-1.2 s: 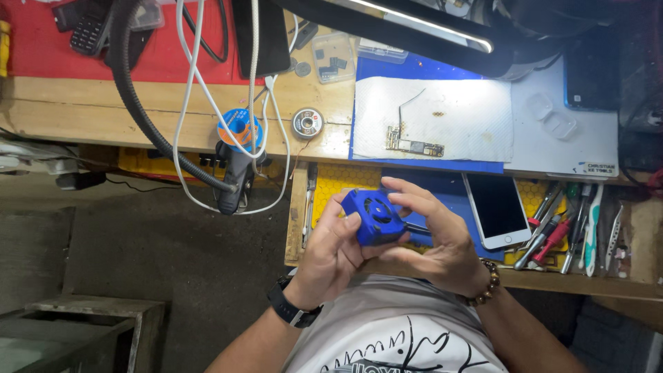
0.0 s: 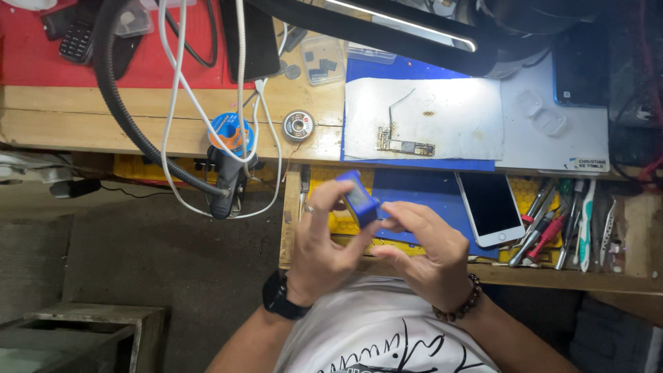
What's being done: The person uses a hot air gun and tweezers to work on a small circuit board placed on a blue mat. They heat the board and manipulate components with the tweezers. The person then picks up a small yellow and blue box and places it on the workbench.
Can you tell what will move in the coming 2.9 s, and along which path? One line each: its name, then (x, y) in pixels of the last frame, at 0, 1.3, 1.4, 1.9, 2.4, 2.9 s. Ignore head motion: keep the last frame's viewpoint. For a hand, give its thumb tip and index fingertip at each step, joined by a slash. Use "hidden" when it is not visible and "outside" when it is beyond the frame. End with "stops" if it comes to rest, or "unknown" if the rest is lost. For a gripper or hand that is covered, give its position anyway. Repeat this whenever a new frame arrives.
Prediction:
small blue and yellow fan box: (357, 199) (357, 137) (365, 143) (362, 142) (371, 124) (371, 123)
left hand: (375, 226)/(346, 185) (364, 174)/(355, 116) (367, 175)/(363, 124) (363, 173)/(364, 126) (372, 158)/(375, 99) (373, 150)/(361, 101)
right hand: (373, 251)/(391, 207) (427, 251)/(443, 228) stops

